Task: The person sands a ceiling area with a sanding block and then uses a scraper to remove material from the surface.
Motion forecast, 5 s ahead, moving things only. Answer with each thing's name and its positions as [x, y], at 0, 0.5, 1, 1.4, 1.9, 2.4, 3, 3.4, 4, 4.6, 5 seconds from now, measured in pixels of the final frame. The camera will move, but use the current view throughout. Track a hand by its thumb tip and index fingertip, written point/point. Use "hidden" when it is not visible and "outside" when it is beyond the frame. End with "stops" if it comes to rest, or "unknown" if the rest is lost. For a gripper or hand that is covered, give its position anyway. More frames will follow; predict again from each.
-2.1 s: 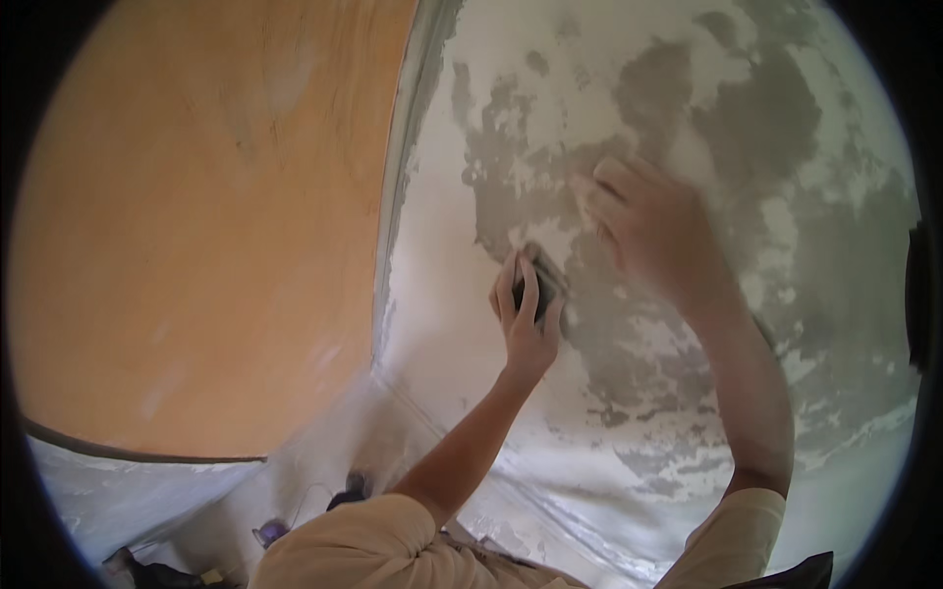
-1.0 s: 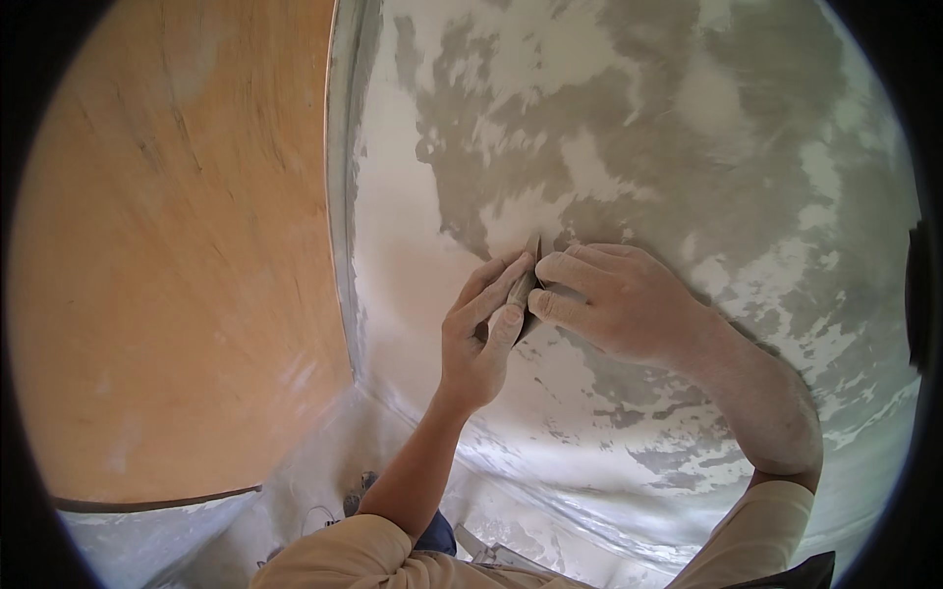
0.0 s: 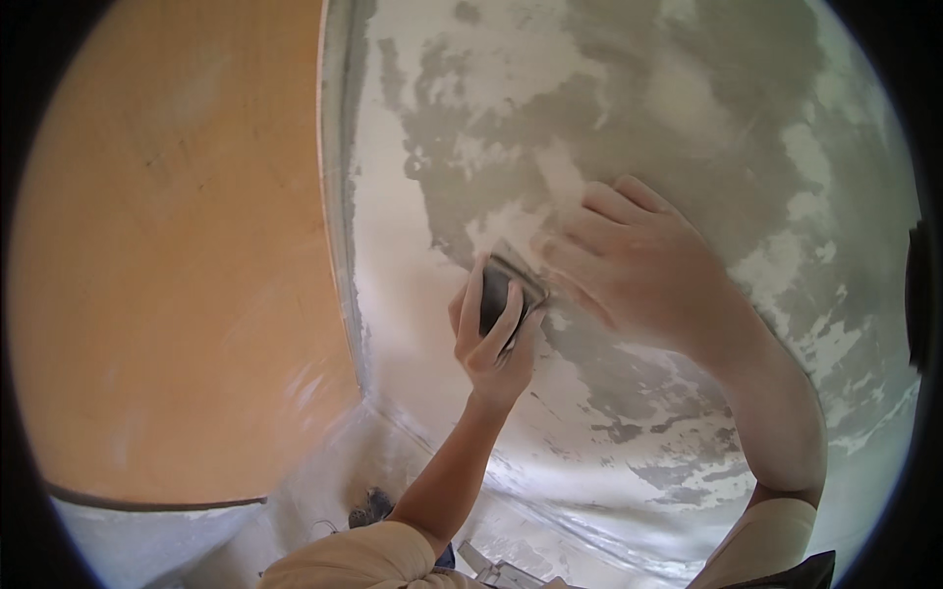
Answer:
black sanding block: [507, 294] [488, 263] [492, 269] [484, 266] [450, 205] [484, 281] [469, 260] [462, 246] [480, 273] [498, 291] [479, 256]
left hand: [534, 305]/[523, 276] [506, 267]/[498, 233] [510, 284]/[471, 230] [514, 275]/[489, 240] [483, 230]/[472, 202] [514, 288]/[506, 251] [504, 270]/[489, 233] [501, 260]/[490, 221] [489, 282]/[498, 246] [497, 299]/[486, 242] [486, 285]/[484, 231]
right hand: [574, 278]/[561, 254] [575, 275]/[578, 262] [569, 274]/[567, 261] [573, 269]/[571, 251] [568, 277]/[568, 263] [566, 256]/[565, 246] [569, 271]/[563, 256] [562, 273]/[563, 260] [555, 263]/[559, 255] [556, 272]/[562, 266] [556, 270]/[557, 255]

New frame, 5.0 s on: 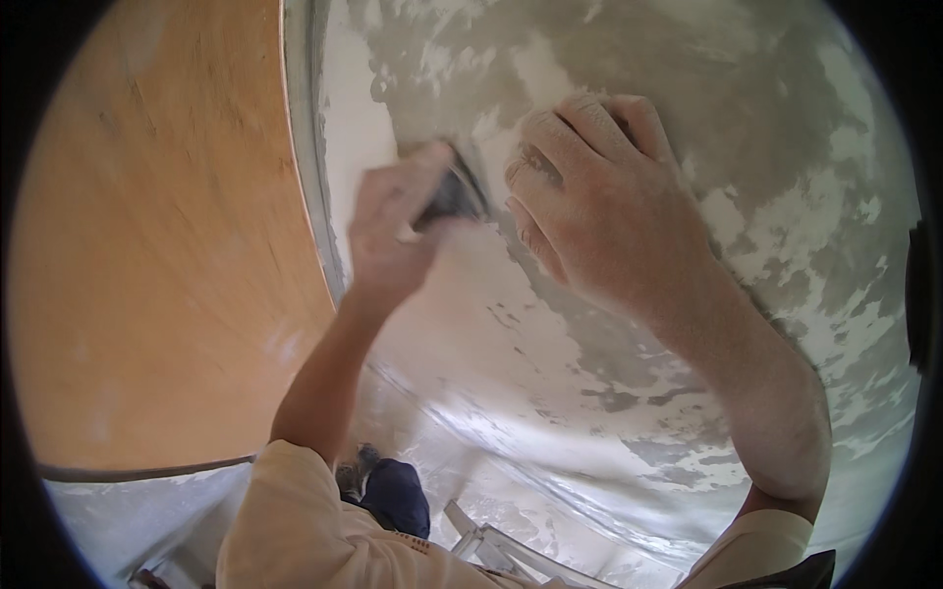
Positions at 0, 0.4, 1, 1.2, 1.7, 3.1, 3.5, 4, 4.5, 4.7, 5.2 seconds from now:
black sanding block: [451, 191] [434, 212] [382, 216] [452, 249] [412, 181] [419, 250] [411, 243] [384, 227] [434, 254] [395, 250] [442, 275]
left hand: [460, 226]/[454, 162] [465, 230]/[416, 166] [416, 218]/[374, 181] [466, 246]/[422, 194] [438, 185]/[389, 141] [433, 252]/[392, 226] [429, 256]/[390, 230] [421, 242]/[379, 212] [450, 268]/[415, 229] [422, 247]/[393, 233] [450, 281]/[416, 246]
right hand: [538, 205]/[538, 186] [529, 193]/[547, 201] [513, 197]/[513, 183] [508, 216]/[500, 193] [527, 203]/[526, 182] [529, 229]/[522, 207] [516, 234]/[518, 222] [519, 236]/[521, 225] [519, 242]/[521, 232] [516, 242]/[515, 230] [520, 230]/[519, 216]

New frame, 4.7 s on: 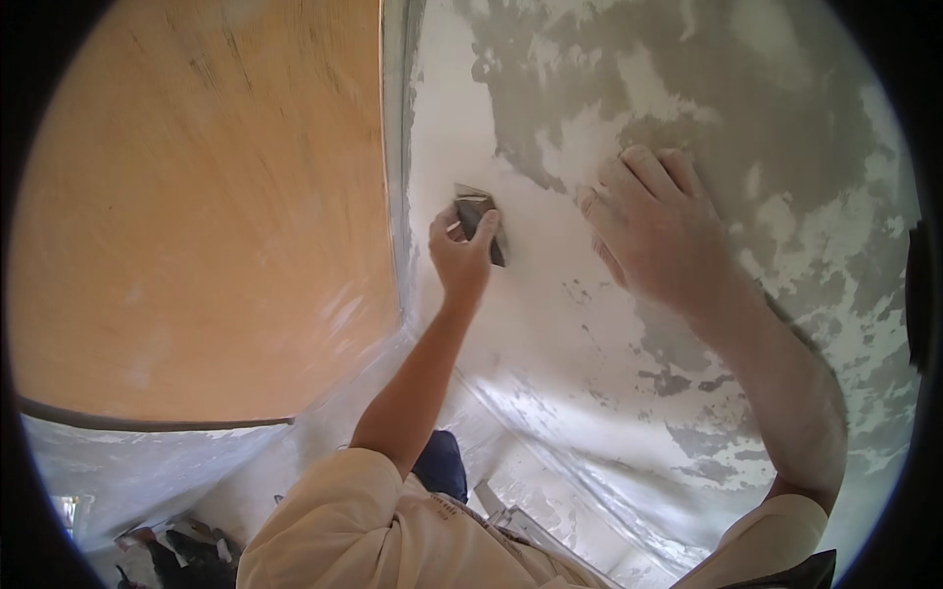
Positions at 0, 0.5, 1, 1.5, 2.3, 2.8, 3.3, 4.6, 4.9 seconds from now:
black sanding block: [477, 222] [521, 250] [495, 226] [476, 214] [502, 207] [490, 231] [511, 204] [464, 176] [476, 177]
left hand: [505, 222]/[476, 206] [528, 257]/[499, 220] [514, 239]/[481, 208] [491, 213]/[460, 197] [515, 214]/[481, 178] [497, 222]/[465, 206] [518, 177]/[502, 152] [446, 160]/[440, 158] [444, 172]/[440, 169]
right hand: [608, 223]/[609, 212] [614, 213]/[614, 200] [617, 229]/[616, 207] [613, 224]/[612, 204] [612, 238]/[607, 212] [606, 246]/[601, 219] [499, 276]/[550, 168] [433, 193]/[492, 158] [433, 195]/[499, 158]

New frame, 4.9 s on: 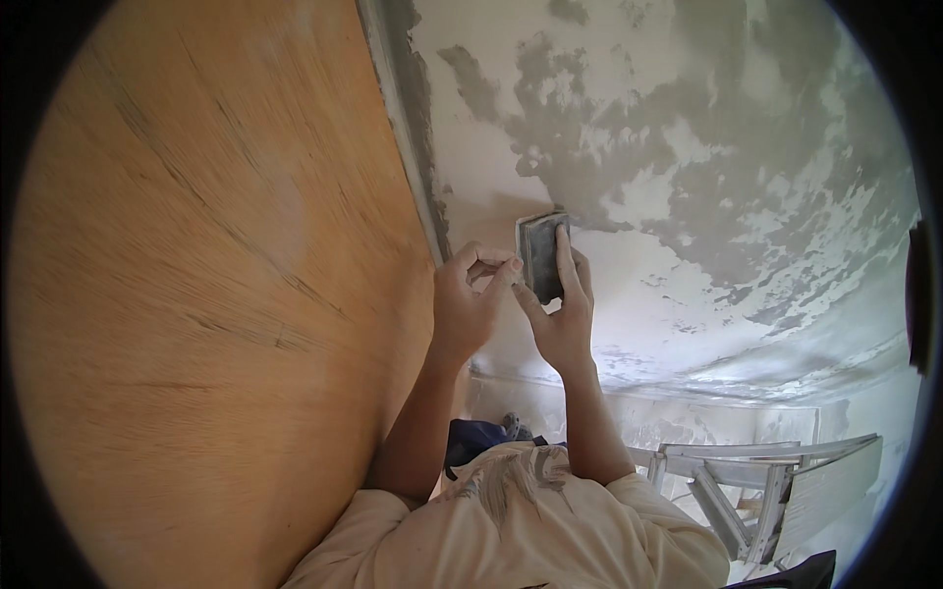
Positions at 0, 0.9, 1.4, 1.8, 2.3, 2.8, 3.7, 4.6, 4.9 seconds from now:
black sanding block: [544, 255] [501, 216] [506, 241] [513, 201] [512, 181] [495, 182] [503, 195] [482, 182] [510, 108]
left hand: [516, 267]/[509, 265] [475, 239]/[478, 226] [498, 251]/[501, 231] [480, 239]/[476, 217] [478, 240]/[483, 222] [479, 251]/[477, 223] [499, 197]/[453, 188] [503, 185]/[464, 170] [541, 132]/[498, 107]
right hand: [516, 289]/[553, 230] [479, 240]/[494, 194] [505, 279]/[496, 227] [497, 241]/[501, 200] [507, 217]/[505, 177] [499, 217]/[486, 179] [586, 184]/[570, 150] [580, 158]/[563, 139] [591, 137]/[574, 114]

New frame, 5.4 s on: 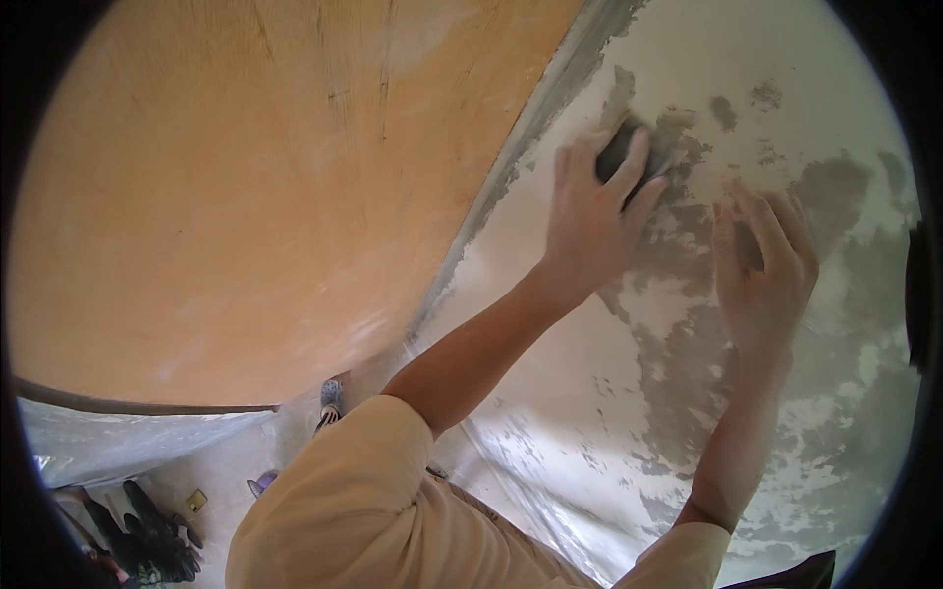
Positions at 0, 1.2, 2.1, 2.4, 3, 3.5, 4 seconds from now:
black sanding block: [629, 161] [478, 285] [478, 295] [555, 327] [529, 333] [557, 379] [620, 477]
left hand: [642, 193]/[629, 147] [497, 278]/[483, 268] [498, 296]/[489, 290] [560, 348]/[569, 322] [540, 345]/[542, 281] [555, 365]/[557, 355] [554, 330]/[569, 323]
right hand: [718, 205]/[721, 186] [628, 239]/[630, 224] [618, 244]/[623, 237] [622, 246]/[630, 248] [548, 371]/[570, 348] [532, 388]/[593, 383] [612, 450]/[630, 471]

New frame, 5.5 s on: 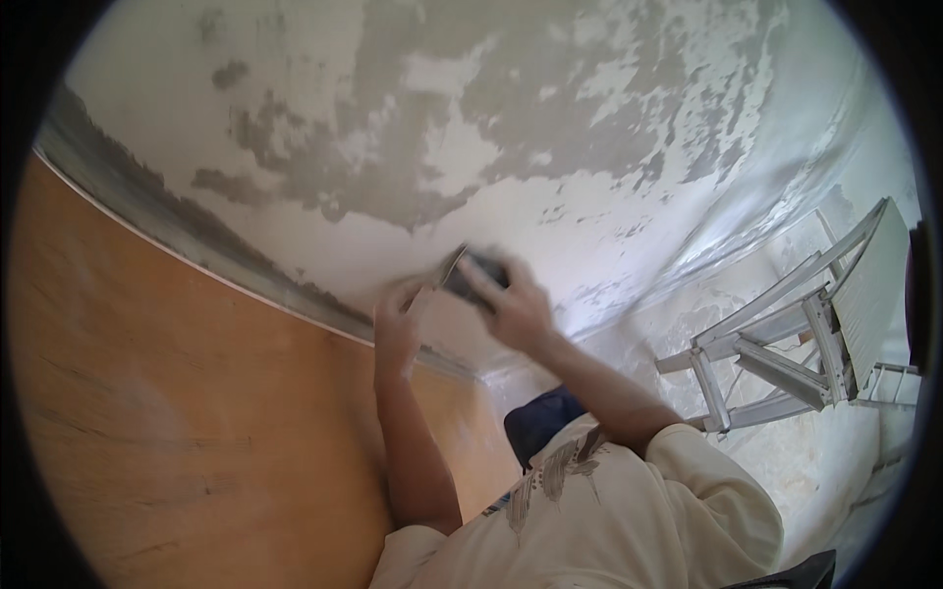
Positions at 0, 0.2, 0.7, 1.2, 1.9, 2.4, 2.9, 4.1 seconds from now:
black sanding block: [474, 277] [500, 262] [504, 270] [495, 276] [450, 255] [491, 258] [477, 258] [467, 252]
left hand: [426, 286]/[429, 281] [450, 273]/[451, 266] [473, 293]/[467, 272] [452, 287]/[454, 275] [406, 281]/[414, 275] [405, 284]/[413, 276] [409, 282]/[412, 277] [416, 278]/[419, 274]
right hand: [483, 303]/[461, 261] [498, 292]/[484, 241] [493, 303]/[485, 249] [481, 301]/[473, 262] [458, 285]/[438, 259] [500, 271]/[483, 260] [494, 272]/[474, 262] [475, 268]/[457, 252]

